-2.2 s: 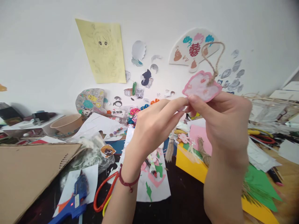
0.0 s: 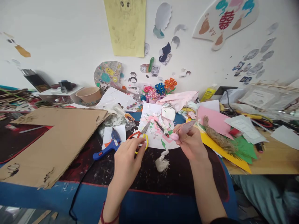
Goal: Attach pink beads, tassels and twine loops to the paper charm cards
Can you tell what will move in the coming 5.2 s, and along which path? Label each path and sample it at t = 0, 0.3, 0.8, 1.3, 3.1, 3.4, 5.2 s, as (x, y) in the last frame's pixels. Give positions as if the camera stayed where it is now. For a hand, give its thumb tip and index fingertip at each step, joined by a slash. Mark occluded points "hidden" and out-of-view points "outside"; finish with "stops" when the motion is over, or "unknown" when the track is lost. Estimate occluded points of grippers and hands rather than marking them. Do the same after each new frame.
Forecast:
pink paper charm with twine loop, bead and tassel: (185, 128) (174, 133) (165, 134) (155, 133) (133, 127) stops
blue hot glue gun: (111, 145) (111, 145) (111, 145) (114, 144) (110, 163) (110, 161) hidden
left hand: (144, 144)/(145, 142) (133, 151)/(135, 150) (126, 148)/(128, 145) (110, 150)/(104, 143) (97, 174)/(105, 162) (99, 173)/(106, 163) unknown
right hand: (177, 131)/(176, 134) (167, 136)/(169, 141) (160, 138)/(164, 141) (151, 135)/(154, 139) (128, 130)/(132, 132) stops

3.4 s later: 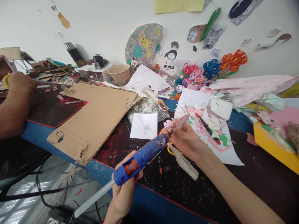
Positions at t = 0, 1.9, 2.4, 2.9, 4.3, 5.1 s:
blue hot glue gun: (142, 157) hidden hidden hidden (141, 136) (141, 136)

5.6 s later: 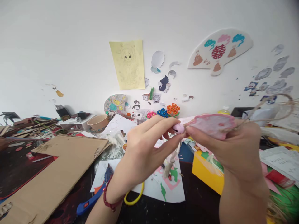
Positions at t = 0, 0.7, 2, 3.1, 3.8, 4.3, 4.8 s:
pink paper charm with twine loop, bead and tassel: (213, 125) (232, 130) (220, 126) (225, 118) (212, 102) (218, 118) (204, 106)
left hand: (181, 133)/(184, 127) (197, 132)/(201, 125) (190, 132)/(193, 126) (199, 127)/(195, 122) (201, 124)/(196, 122) (198, 123)/(195, 129) (198, 123)/(193, 135)
right hand: (184, 127)/(197, 136) (201, 127)/(206, 132) (195, 127)/(197, 127) (197, 123)/(199, 120) (201, 117)/(198, 115) (192, 124)/(198, 123) (192, 125)/(192, 116)

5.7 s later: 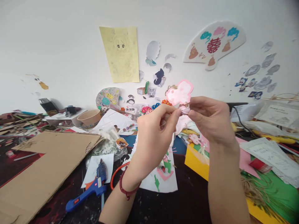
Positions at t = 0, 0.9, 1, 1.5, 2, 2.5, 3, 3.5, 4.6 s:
pink paper charm with twine loop, bead and tassel: (180, 94) (182, 92) (183, 91) (187, 88) (180, 88) (172, 97) (168, 93) (166, 93) (153, 110)
left hand: (181, 112)/(181, 119) (176, 110)/(178, 113) (177, 109)/(178, 113) (180, 112)/(178, 118) (181, 108)/(176, 116) (179, 107)/(172, 108) (168, 104)/(165, 113) (164, 104)/(158, 116) (164, 115)/(154, 123)
right hand: (184, 113)/(186, 102) (181, 114)/(179, 109) (180, 114)/(179, 108) (182, 111)/(187, 102) (179, 110)/(183, 101) (183, 113)/(181, 104) (177, 109)/(169, 107) (166, 113)/(161, 109) (166, 117)/(165, 113)

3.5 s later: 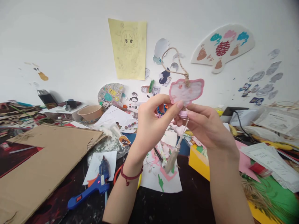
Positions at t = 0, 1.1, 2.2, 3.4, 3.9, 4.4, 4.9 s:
pink paper charm with twine loop, bead and tassel: (186, 91) (169, 108) (170, 110) (180, 117) (184, 119) (190, 122) (184, 116)
left hand: (184, 103)/(176, 115) (183, 115)/(169, 122) (179, 113)/(179, 118) (181, 114)/(188, 118) (183, 115)/(190, 119) (187, 116)/(189, 118) (184, 115)/(189, 117)
right hand: (182, 112)/(178, 109) (183, 116)/(183, 113) (183, 110)/(182, 115) (183, 119)/(182, 110) (185, 119)/(185, 111) (184, 119)/(185, 111) (184, 120)/(183, 109)

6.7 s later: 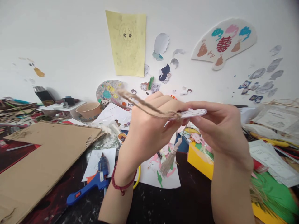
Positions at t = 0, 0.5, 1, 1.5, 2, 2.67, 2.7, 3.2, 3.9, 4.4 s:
left hand: (188, 112)/(191, 113) (190, 113)/(189, 116) (187, 111)/(191, 115) (184, 111)/(191, 114) (181, 111)/(188, 117) (182, 111)/(191, 117) (182, 111)/(190, 117) (179, 113)/(189, 114) (184, 114)/(189, 115) (181, 113)/(193, 114)

